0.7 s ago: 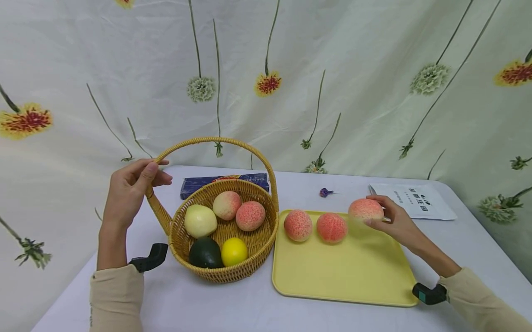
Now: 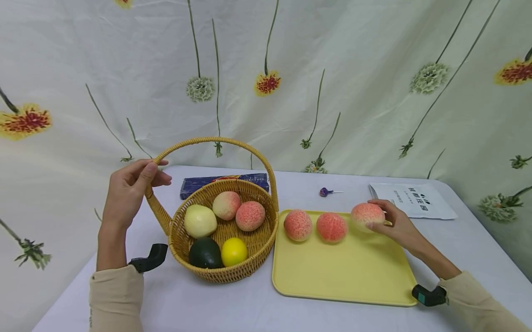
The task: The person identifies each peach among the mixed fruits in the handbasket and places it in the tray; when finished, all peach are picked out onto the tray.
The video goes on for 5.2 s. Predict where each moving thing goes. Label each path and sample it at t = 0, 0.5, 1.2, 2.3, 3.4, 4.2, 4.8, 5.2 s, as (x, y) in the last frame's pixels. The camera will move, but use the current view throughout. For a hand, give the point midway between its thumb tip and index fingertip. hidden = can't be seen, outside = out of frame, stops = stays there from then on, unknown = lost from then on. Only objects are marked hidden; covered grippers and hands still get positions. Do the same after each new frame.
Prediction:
pink and cream peach: (367, 218) (371, 225) (372, 229) (370, 231) stops
right hand: (357, 212) (358, 219) (355, 223) (353, 223) (319, 197) (270, 208) (248, 208) (232, 213)

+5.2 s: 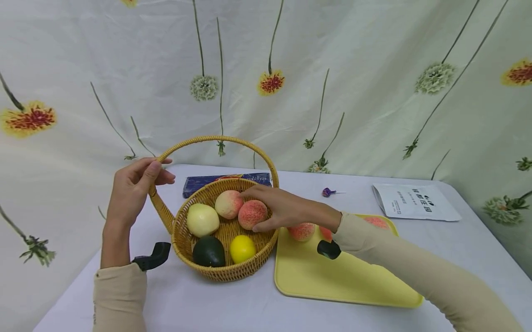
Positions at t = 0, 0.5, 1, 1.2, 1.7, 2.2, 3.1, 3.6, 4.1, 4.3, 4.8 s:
speckled pink peach: (253, 215) (251, 216) (251, 216) (251, 216) (251, 216) (250, 216) (250, 215) (257, 216) (267, 222) (273, 226) (284, 236)
right hand: (235, 212) (230, 207) (232, 208) (235, 211) (236, 215) (235, 215) (234, 213) (243, 212) (253, 218) (258, 223) (271, 232)

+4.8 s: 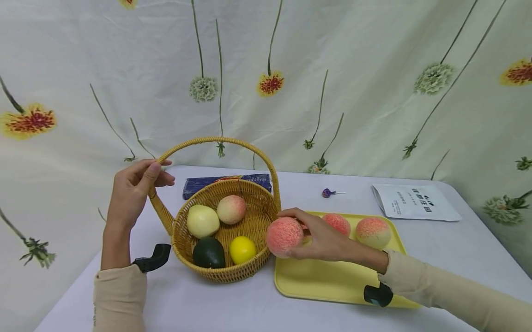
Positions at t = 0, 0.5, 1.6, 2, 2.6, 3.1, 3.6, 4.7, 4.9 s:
speckled pink peach: (284, 237) (294, 248) (306, 264) stops
right hand: (270, 233) (282, 244) (293, 263) (294, 259) (291, 257) (292, 250) (289, 246) (249, 225) (243, 223)

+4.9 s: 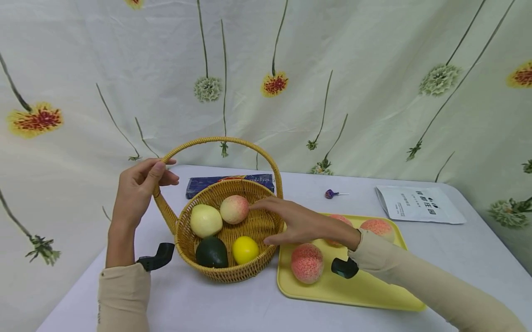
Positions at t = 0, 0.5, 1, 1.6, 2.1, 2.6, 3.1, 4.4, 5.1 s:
right hand: (246, 223) (234, 216) (224, 210) (216, 201) (213, 198) (217, 196) (216, 196) (222, 206) (222, 209)

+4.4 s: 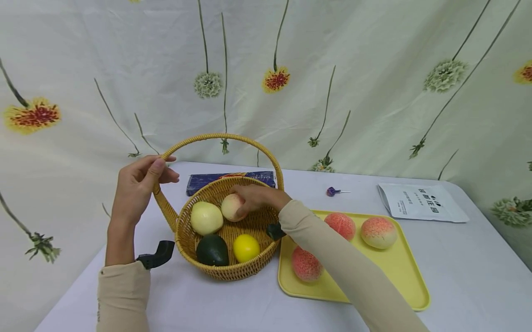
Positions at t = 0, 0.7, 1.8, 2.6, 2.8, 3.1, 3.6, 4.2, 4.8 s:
right hand: (222, 204) (222, 207) (221, 209) (220, 206) (218, 206) (217, 207) (223, 205) (225, 211) (227, 214)

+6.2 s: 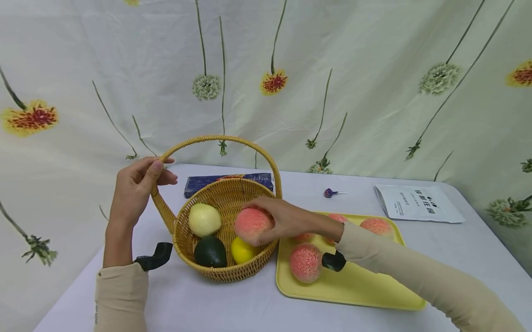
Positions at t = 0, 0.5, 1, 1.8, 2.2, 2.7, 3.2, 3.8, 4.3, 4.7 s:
pink and cream peach: (254, 226) (264, 226) (275, 221) (292, 231) (296, 238) (307, 237) (322, 240) (336, 243) (343, 254) (345, 259)
right hand: (238, 224) (250, 223) (260, 218) (276, 229) (282, 235) (293, 234) (310, 236) (324, 239) (330, 249) (331, 255)

